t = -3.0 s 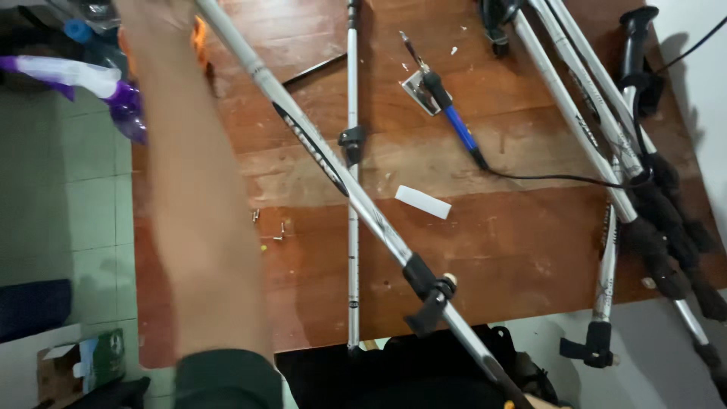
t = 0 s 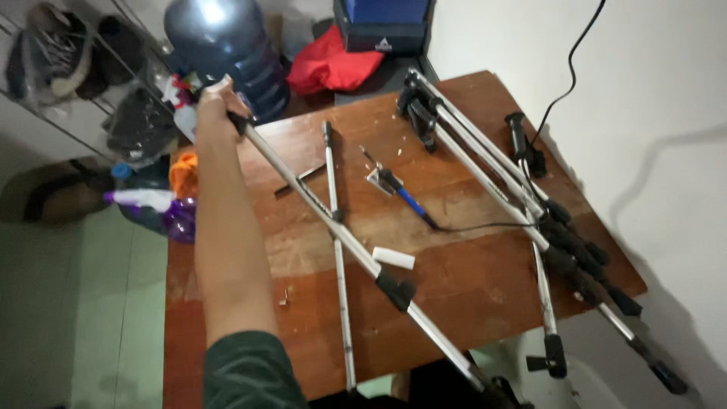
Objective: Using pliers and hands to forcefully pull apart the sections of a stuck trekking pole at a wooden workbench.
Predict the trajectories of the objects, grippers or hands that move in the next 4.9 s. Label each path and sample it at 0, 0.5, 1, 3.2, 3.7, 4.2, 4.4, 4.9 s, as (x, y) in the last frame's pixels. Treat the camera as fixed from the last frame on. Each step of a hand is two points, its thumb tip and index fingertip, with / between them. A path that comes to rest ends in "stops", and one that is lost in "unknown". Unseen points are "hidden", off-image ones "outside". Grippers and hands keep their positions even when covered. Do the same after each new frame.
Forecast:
silver trekking pole with black clamp and grip: (341, 233) (338, 232) (349, 205) (291, 147) (276, 153) (282, 154) (278, 153) (291, 164)
yellow and black pliers: hidden hidden (480, 377) hidden hidden (379, 312) (385, 316) (396, 327)
left hand: (232, 74)/(226, 95) (232, 88)/(229, 102) (253, 122)/(290, 123) (311, 150)/(321, 164) (291, 163)/(292, 165) (301, 162)/(298, 162) (300, 159)/(295, 163) (236, 189)/(307, 154)

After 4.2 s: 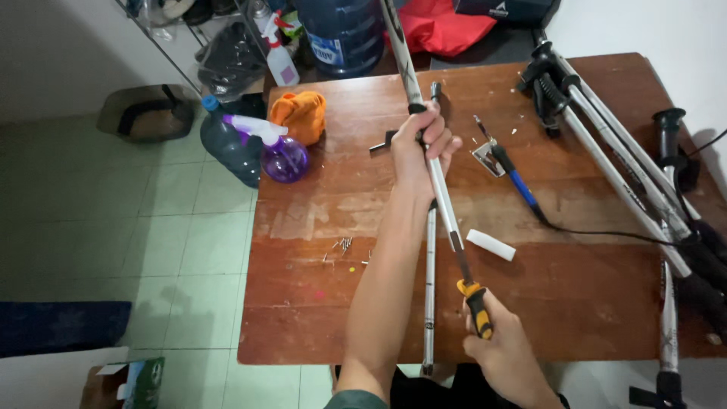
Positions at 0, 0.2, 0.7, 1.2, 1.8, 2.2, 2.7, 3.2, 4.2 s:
silver trekking pole with black clamp and grip: (415, 100) (413, 97) (430, 111) (423, 132) (434, 121) (436, 112) (432, 126) (413, 126) (396, 122)
yellow and black pliers: (471, 291) (480, 297) (499, 312) (494, 313) (510, 316) (510, 303) (496, 306) (474, 311) (450, 308)
left hand: (436, 112)/(433, 111) (438, 108)/(431, 111) (363, 128)/(448, 104) (475, 163)/(509, 147) (447, 182)/(474, 140) (469, 133)/(459, 115) (468, 138)/(442, 128) (441, 132)/(422, 122) (417, 134)/(395, 101)
right hand: (474, 343)/(466, 321) (481, 359)/(468, 314) (514, 359)/(492, 348) (524, 383)/(493, 351) (514, 353)/(500, 348) (530, 368)/(504, 342) (512, 380)/(492, 340) (482, 384)/(470, 346) (445, 365)/(442, 337)

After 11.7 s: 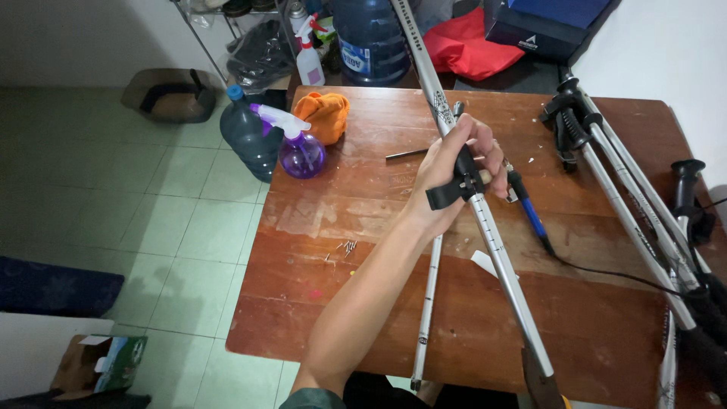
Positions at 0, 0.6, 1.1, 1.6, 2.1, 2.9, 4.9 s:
silver trekking pole with black clamp and grip: (454, 142) (457, 145) (450, 148) (456, 155) (440, 153) (441, 154) (442, 167)
left hand: (468, 118)/(491, 146) (451, 115)/(484, 132) (442, 113)/(460, 136) (448, 114)/(466, 143) (435, 106)/(449, 126) (435, 113)/(446, 132) (440, 123)/(446, 168)

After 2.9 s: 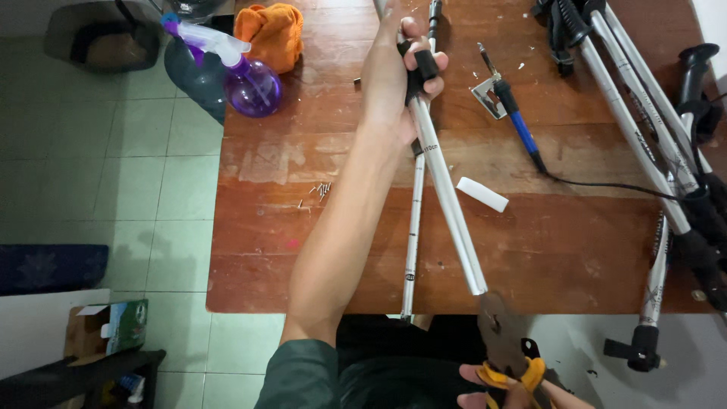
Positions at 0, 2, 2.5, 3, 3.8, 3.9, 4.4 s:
silver trekking pole with black clamp and grip: (409, 62) (408, 77) (422, 97) (426, 93) (453, 85) (446, 90) (458, 90)
yellow and black pliers: (510, 366) hidden hidden (494, 338) (513, 358) (510, 356) (506, 337)
left hand: (395, 3)/(411, 29) (400, 15)/(414, 77) (449, 66)/(432, 103) (456, 49)/(440, 90) (478, 36)/(462, 80) (475, 37)/(458, 80) (482, 48)/(467, 84)

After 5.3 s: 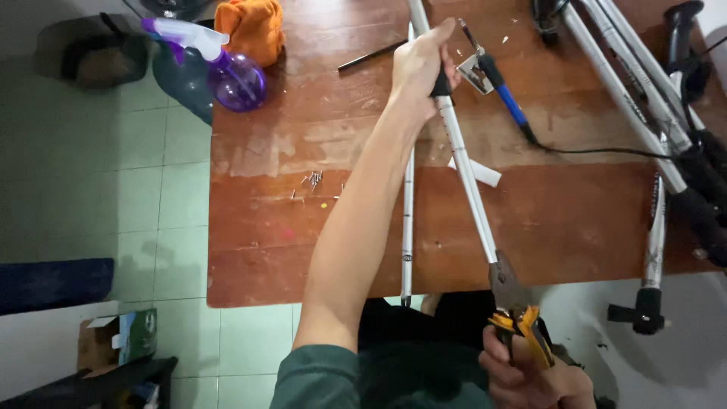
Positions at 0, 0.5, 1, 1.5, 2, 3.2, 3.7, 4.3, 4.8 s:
silver trekking pole with black clamp and grip: (435, 70) (431, 78) (424, 78) (428, 79) (416, 71) (400, 88) (384, 81) (366, 67) (384, 72)
yellow and black pliers: (516, 318) (509, 308) (500, 308) (514, 324) (505, 310) hidden hidden (515, 244) (491, 233)
left hand: (452, 16)/(443, 48) (438, 22)/(434, 52) (435, 20)/(432, 45) (439, 22)/(434, 38) (425, 16)/(416, 41) (415, 70)/(407, 76) (400, 52)/(391, 68) (374, 35)/(367, 34) (399, 40)/(396, 48)
right hand: (519, 346)/(505, 353) (505, 344)/(512, 324) (501, 357)/(495, 333) (528, 366)/(505, 359) (498, 355)/(505, 333) unknown

